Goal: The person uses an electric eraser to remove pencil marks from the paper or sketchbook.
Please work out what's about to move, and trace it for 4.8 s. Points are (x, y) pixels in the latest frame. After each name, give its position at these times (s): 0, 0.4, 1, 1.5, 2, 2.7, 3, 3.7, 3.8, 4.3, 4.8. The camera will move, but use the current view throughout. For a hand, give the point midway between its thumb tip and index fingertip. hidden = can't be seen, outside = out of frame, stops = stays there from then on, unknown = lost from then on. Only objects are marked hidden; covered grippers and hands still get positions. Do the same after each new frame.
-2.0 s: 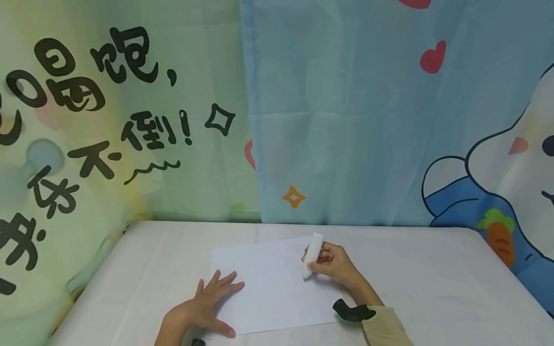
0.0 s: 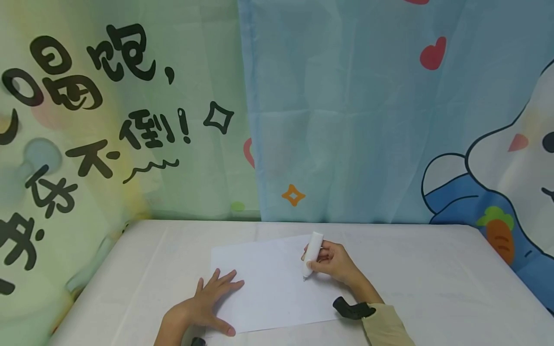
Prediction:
white electric eraser: (313, 254) (312, 256) (312, 255) (312, 255) (322, 243) (326, 243) (322, 246) stops
right hand: (324, 252) (324, 253) (324, 253) (324, 253) (331, 242) (333, 240) (330, 243) stops

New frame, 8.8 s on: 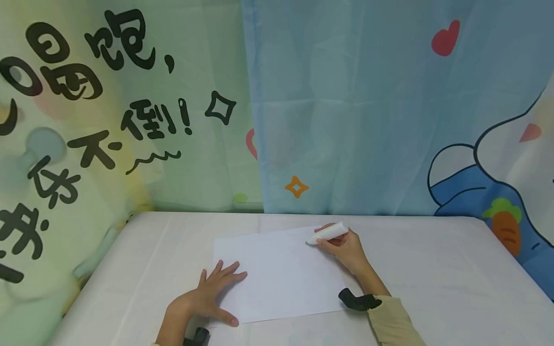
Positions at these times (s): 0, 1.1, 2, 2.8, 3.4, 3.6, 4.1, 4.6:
white electric eraser: (328, 234) (328, 235) (328, 236) (325, 243) (323, 242) (324, 245) (357, 285) (364, 293)
right hand: (334, 231) (335, 233) (335, 234) (333, 241) (333, 233) (335, 233) (365, 259) (375, 277)

